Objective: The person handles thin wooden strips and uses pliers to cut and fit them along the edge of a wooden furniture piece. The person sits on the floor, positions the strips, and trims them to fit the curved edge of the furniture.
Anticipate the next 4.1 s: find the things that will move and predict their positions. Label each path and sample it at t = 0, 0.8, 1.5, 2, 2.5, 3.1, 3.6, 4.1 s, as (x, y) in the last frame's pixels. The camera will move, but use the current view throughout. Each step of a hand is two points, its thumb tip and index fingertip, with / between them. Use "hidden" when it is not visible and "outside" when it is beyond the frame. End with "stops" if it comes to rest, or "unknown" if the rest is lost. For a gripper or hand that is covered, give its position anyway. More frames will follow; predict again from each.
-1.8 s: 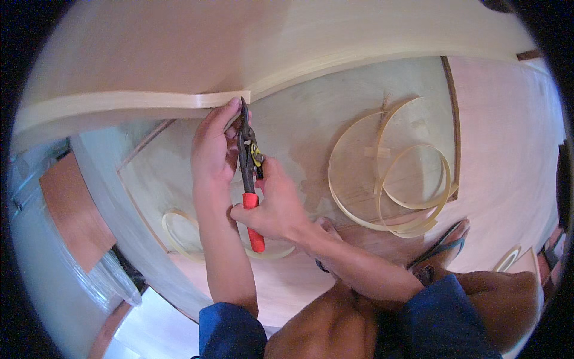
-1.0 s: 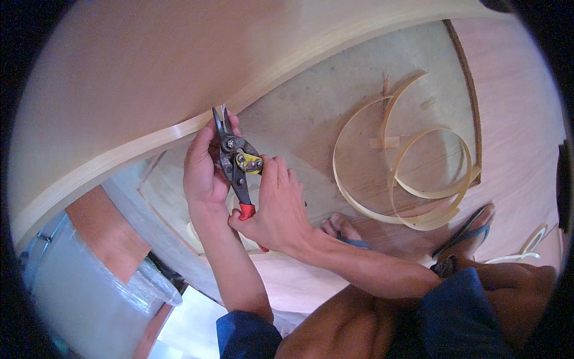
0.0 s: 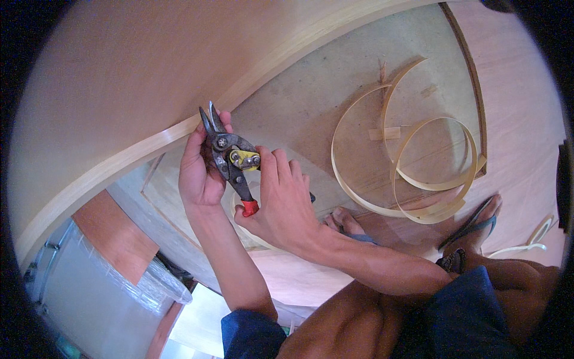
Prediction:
red-handled tin snips: (235, 163) (234, 163) (234, 164) (234, 163) (234, 161) (250, 159) (267, 172) (272, 169)
left hand: (192, 129)/(209, 112) (194, 129)/(209, 111) (194, 131)/(208, 112) (194, 128)/(206, 109) (193, 127)/(207, 110) (201, 122)/(210, 113) (210, 119)/(213, 121) (208, 121)/(211, 125)
right hand: (247, 208)/(264, 149) (249, 207)/(264, 149) (249, 207)/(262, 153) (252, 203)/(261, 155) (252, 199)/(260, 156) (248, 203)/(268, 162) (256, 213)/(284, 177) (266, 208)/(289, 171)

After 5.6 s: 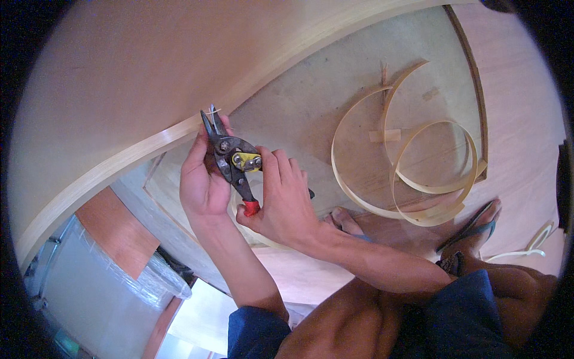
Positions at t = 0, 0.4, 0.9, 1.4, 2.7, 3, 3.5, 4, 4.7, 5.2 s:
red-handled tin snips: (236, 166) (233, 165) (231, 166) (231, 165) (268, 162) (270, 173) (271, 171) (270, 187) (298, 191) (305, 176)
long pale wooden edging strip: (156, 142) (154, 141) (151, 142) (152, 141) (158, 137) (153, 139) (154, 136) (151, 129) (148, 121) (153, 119)
left hand: (196, 132)/(209, 115) (195, 134)/(206, 115) (190, 135)/(204, 117) (192, 134)/(204, 117) (206, 122)/(210, 119) (206, 121)/(207, 121) (206, 118)/(209, 117) (229, 139)/(220, 112) (206, 114)/(213, 106) (213, 108)/(214, 100)
right hand: (247, 208)/(264, 149) (246, 208)/(260, 148) (245, 206)/(258, 148) (248, 205)/(259, 149) (246, 207)/(279, 169) (255, 214)/(284, 182) (258, 210)/(289, 178) (296, 227)/(255, 203) (310, 208)/(297, 172) (302, 222)/(313, 173)

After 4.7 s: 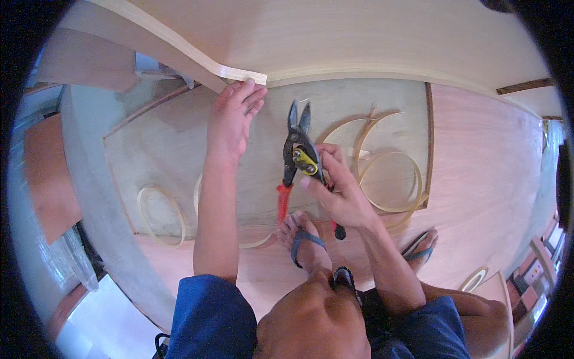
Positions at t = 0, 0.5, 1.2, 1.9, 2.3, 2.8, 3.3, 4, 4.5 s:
red-handled tin snips: (301, 163) (317, 149) (294, 149) (276, 140) stops
long pale wooden edging strip: (197, 57) (204, 58) (215, 65) (224, 68) stops
left hand: (248, 82)/(252, 80) (260, 79)/(260, 76) (260, 75)/(260, 68) stops
right hand: (307, 180)/(306, 150) (302, 186)/(321, 151) (280, 174)/(286, 153) (261, 159)/(269, 149) (258, 158)/(264, 150) (257, 157)/(266, 151) (256, 155)/(264, 152) (255, 154)/(262, 154) (260, 154)/(269, 153)

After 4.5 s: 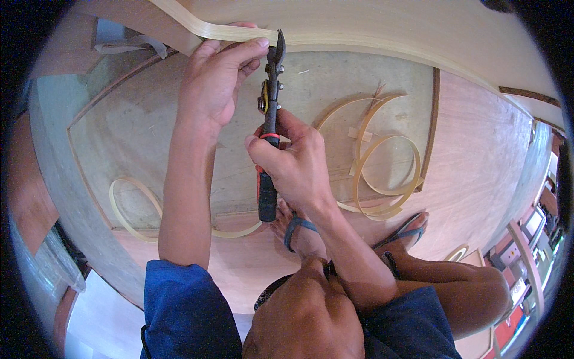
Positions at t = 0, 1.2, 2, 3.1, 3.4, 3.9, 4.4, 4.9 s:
red-handled tin snips: (270, 121) (264, 157) (269, 124) (270, 122) (271, 122) (270, 122) (287, 131) (271, 140)
long pale wooden edging strip: (205, 30) (158, 36) (192, 37) (200, 33) (199, 34) (200, 33) (179, 31) (164, 33)
left hand: (261, 43)/(253, 28) (221, 52)/(214, 57) (247, 46)/(243, 49) (258, 46)/(250, 50) (258, 47)/(250, 51) (257, 46)/(248, 49) (237, 49)/(232, 53) (223, 53)/(217, 60)
right hand: (254, 141)/(264, 138) (257, 177)/(265, 173) (261, 149)/(254, 144) (256, 146)/(255, 144) (257, 145)/(256, 145) (257, 144)/(260, 145) (274, 148)/(274, 150) (269, 161)/(268, 163)

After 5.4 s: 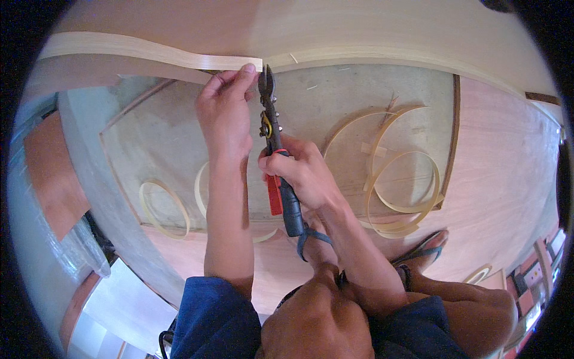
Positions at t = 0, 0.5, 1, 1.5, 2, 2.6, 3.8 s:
red-handled tin snips: (274, 140) (275, 136) (274, 134) (273, 135) (279, 136) (272, 159) (278, 158)
long pale wooden edging strip: (192, 61) (197, 60) (198, 60) (198, 60) (197, 60) (169, 60) (160, 73)
left hand: (250, 67)/(248, 72) (254, 66)/(249, 72) (256, 65)/(251, 71) (256, 65)/(250, 71) (252, 67)/(249, 70) (229, 75)/(226, 75) (219, 72)/(217, 83)
right hand: (263, 161)/(270, 164) (266, 160)/(262, 156) (263, 156)/(261, 155) (259, 155)/(261, 156) (265, 155)/(269, 160) (268, 178)/(270, 179) (277, 181)/(283, 184)

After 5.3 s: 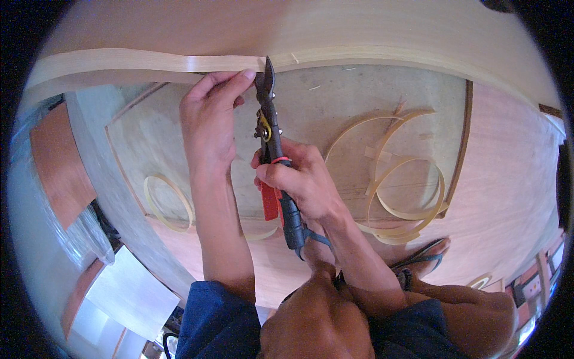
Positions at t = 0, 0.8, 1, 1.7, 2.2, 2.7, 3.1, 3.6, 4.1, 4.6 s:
red-handled tin snips: (273, 146) (272, 147) (272, 146) (279, 152) (274, 160) stops
long pale wooden edging strip: (191, 64) (192, 63) (192, 63) (170, 66) (162, 69) stops
left hand: (247, 74)/(242, 71) (249, 72)/(245, 73) (249, 71)/(244, 72) (230, 76)/(226, 76) (223, 76)/(219, 83) (222, 68)/(219, 84) (220, 75)/(215, 86) (220, 77)/(216, 86) stops
right hand: (262, 172)/(259, 167) (257, 167)/(260, 169) (257, 165)/(260, 169) (268, 172)/(270, 172) (269, 186)/(274, 183) (272, 191)/(278, 188) stops

